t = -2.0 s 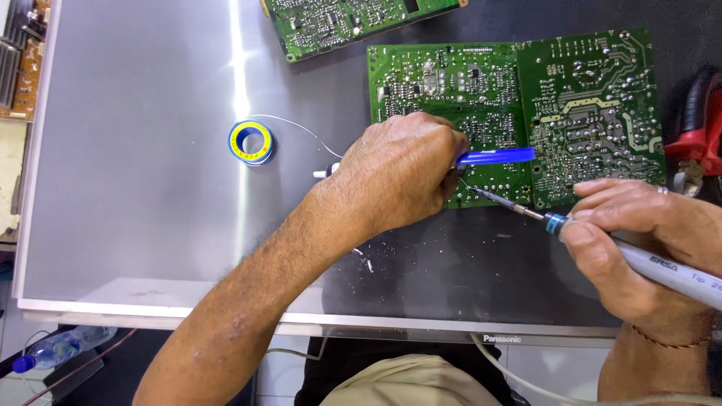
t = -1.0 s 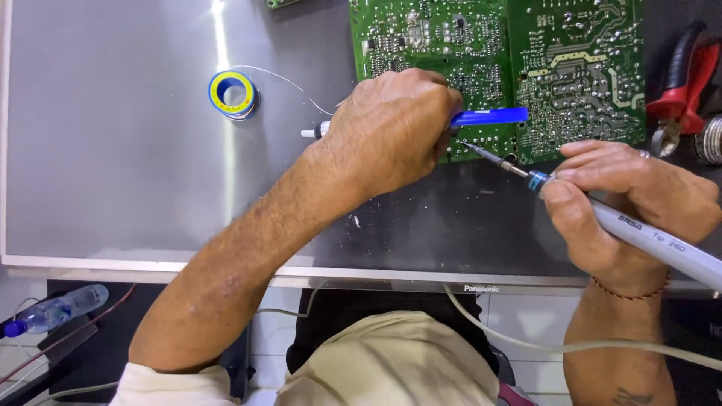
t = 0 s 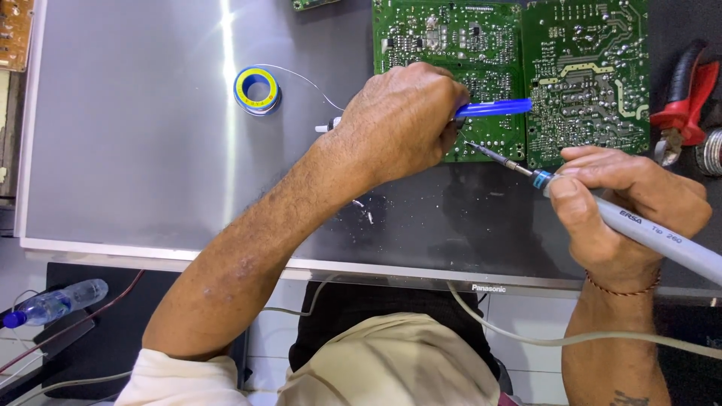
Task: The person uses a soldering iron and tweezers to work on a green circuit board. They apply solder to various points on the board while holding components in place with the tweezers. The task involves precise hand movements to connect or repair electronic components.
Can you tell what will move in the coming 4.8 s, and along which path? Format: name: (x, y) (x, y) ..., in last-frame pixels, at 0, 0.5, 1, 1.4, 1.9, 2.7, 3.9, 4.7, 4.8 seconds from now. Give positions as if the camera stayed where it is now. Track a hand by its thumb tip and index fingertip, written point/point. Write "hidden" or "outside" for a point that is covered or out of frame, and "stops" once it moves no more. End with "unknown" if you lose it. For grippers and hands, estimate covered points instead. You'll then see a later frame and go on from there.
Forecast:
grey soldering iron: (607, 211) (628, 220) (619, 220) (616, 217) (605, 222) stops
left hand: (441, 125)/(439, 120) (449, 125)/(444, 123) (449, 129)/(452, 119) (449, 131)/(451, 121) (447, 126)/(452, 119) (455, 131)/(455, 123) (451, 126)/(451, 115) stops
right hand: (563, 174)/(577, 184) (598, 178)/(606, 189) (584, 176)/(590, 188) (580, 174)/(588, 188) (551, 183)/(570, 189) (567, 177)/(579, 187) (563, 178)/(580, 182) (565, 175)/(577, 185) (564, 176)/(577, 186)

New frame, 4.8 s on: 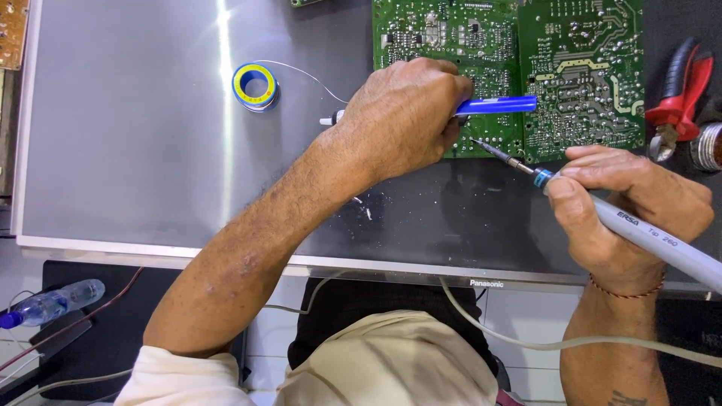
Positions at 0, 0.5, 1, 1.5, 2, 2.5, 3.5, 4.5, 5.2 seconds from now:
grey soldering iron: (607, 214) (610, 216) (609, 217) (606, 219) (610, 231) (610, 232) (608, 230) (672, 166) (655, 148)
blue desoldering pump: (456, 109) (460, 118) (458, 111) (456, 111) (460, 125) (461, 128) (456, 117) (303, 90) (276, 214)
solder wire from a blue and yellow spool: (308, 74) (312, 77) (311, 76) (309, 76) (313, 80) (314, 81) (310, 78) (392, 93) (362, 131)
left hand: (444, 120)/(449, 110) (449, 129)/(450, 121) (451, 124)/(452, 112) (444, 123)/(448, 117) (449, 139)/(448, 132) (448, 140)/(454, 134) (446, 130)/(444, 124) (372, 107)/(386, 85) (355, 223)/(360, 200)
right hand: (561, 170)/(573, 181) (563, 170)/(574, 178) (560, 172)/(573, 178) (561, 176)/(574, 180) (570, 191)/(580, 196) (567, 189)/(578, 196) (567, 185)/(575, 195) (702, 161)/(686, 160) (679, 141)/(667, 154)

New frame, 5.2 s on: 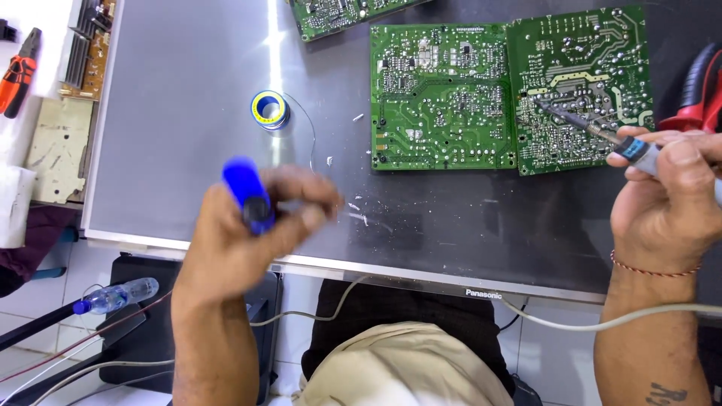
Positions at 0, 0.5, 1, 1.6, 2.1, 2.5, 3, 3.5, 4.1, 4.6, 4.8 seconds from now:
grey soldering iron: (649, 158) (644, 158) (661, 147) (661, 62) (634, 91) (616, 114) (608, 110) (600, 109) (594, 110) (581, 129) (569, 142)
blue desoldering pump: (255, 209) hidden hidden (355, 74) (342, 80) (366, 99) (367, 220) (315, 40) (381, 54) (375, 85) (382, 96)
light green circuit board: (442, 97) (442, 97) (442, 97) (443, 97) (427, 102) stops
solder wire from a blue and yellow spool: (314, 141) (330, 168) (330, 168) (330, 168) (330, 168) (330, 168) (319, 132) (300, 106) (268, 59) (280, 50) (278, 52)
right hand: (672, 150)/(663, 164) (669, 145)/(667, 154) (687, 142)/(670, 139) (694, 45)/(675, 60) (648, 69)/(641, 81) (619, 93)/(620, 102) (620, 88)/(619, 97) (607, 94)/(605, 100) (606, 94)/(601, 90) (592, 114)/(595, 111) (580, 129)/(584, 118)

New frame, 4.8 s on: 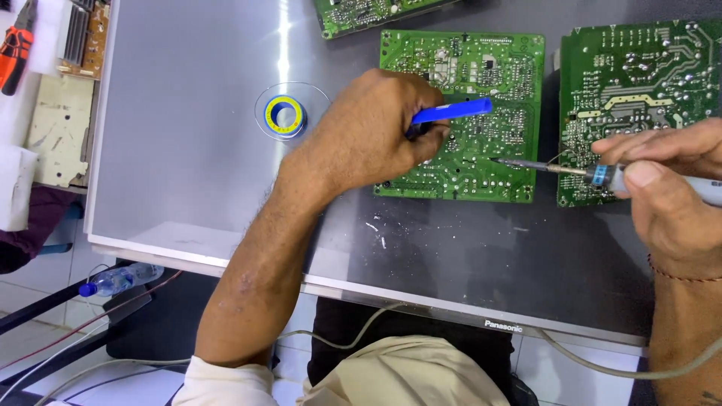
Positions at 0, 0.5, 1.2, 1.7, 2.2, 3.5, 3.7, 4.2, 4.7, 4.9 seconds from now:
grey soldering iron: (620, 178) (604, 176) (608, 184) (602, 184) (601, 185) (595, 194) stops
blue desoldering pump: (415, 118) (411, 112) (429, 135) (440, 143) (443, 146) (441, 151) stops
solder wire from a blue and yellow spool: (305, 83) (299, 82) (313, 94) (322, 97) stops
left hand: (439, 134)/(435, 137) (423, 131)/(418, 141) (442, 149)/(430, 157) (447, 156)/(434, 158) (450, 157)/(438, 161) (446, 168)/(435, 167) (447, 167)/(432, 168) (449, 168)/(434, 169) (448, 171)/(434, 172) (451, 170)/(439, 167)
right hand: (635, 167)/(642, 154) (617, 169)/(629, 157) (626, 175)/(637, 169) (615, 172)/(623, 174) (612, 172)/(630, 171) (607, 184)/(608, 194) (608, 181)/(605, 188) (608, 182)/(603, 195) (607, 185)/(618, 175) (605, 184)/(609, 179)

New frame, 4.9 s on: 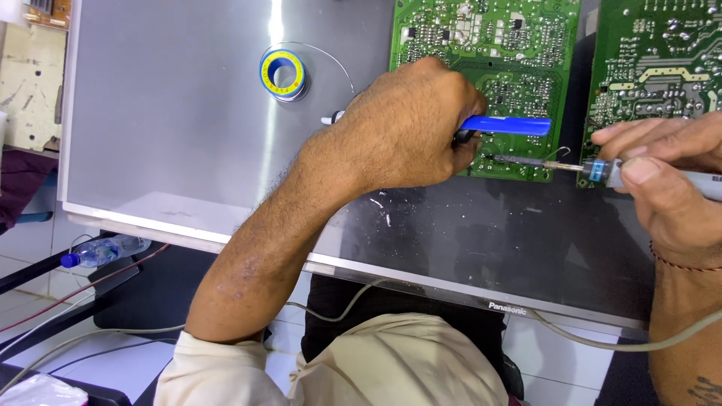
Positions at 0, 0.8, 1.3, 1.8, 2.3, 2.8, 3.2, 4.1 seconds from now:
right hand: (633, 163)/(638, 158) (635, 164)/(656, 149) (636, 164)/(656, 148) (637, 165)/(661, 147) (636, 163)/(656, 148) (635, 163)/(654, 149) (636, 163)/(655, 148) (642, 164)/(663, 147)

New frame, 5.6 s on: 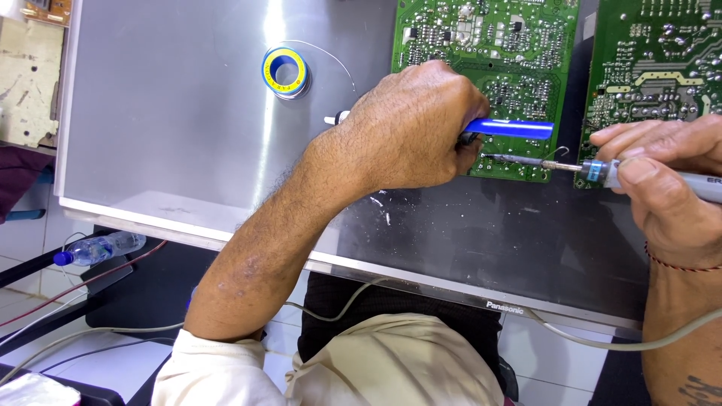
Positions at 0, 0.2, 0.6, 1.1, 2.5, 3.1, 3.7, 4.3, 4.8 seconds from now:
grey soldering iron: (614, 174) (615, 172) (614, 173) (612, 173) (614, 174) (615, 174) (616, 174) (629, 176) (624, 176)
right hand: (630, 165)/(648, 151) (635, 165)/(651, 151) (632, 162)/(647, 152) (633, 164)/(649, 151) (631, 165)/(648, 153) (632, 164)/(650, 153) (634, 166)/(652, 151) (647, 169)/(660, 152) (640, 168)/(661, 156)

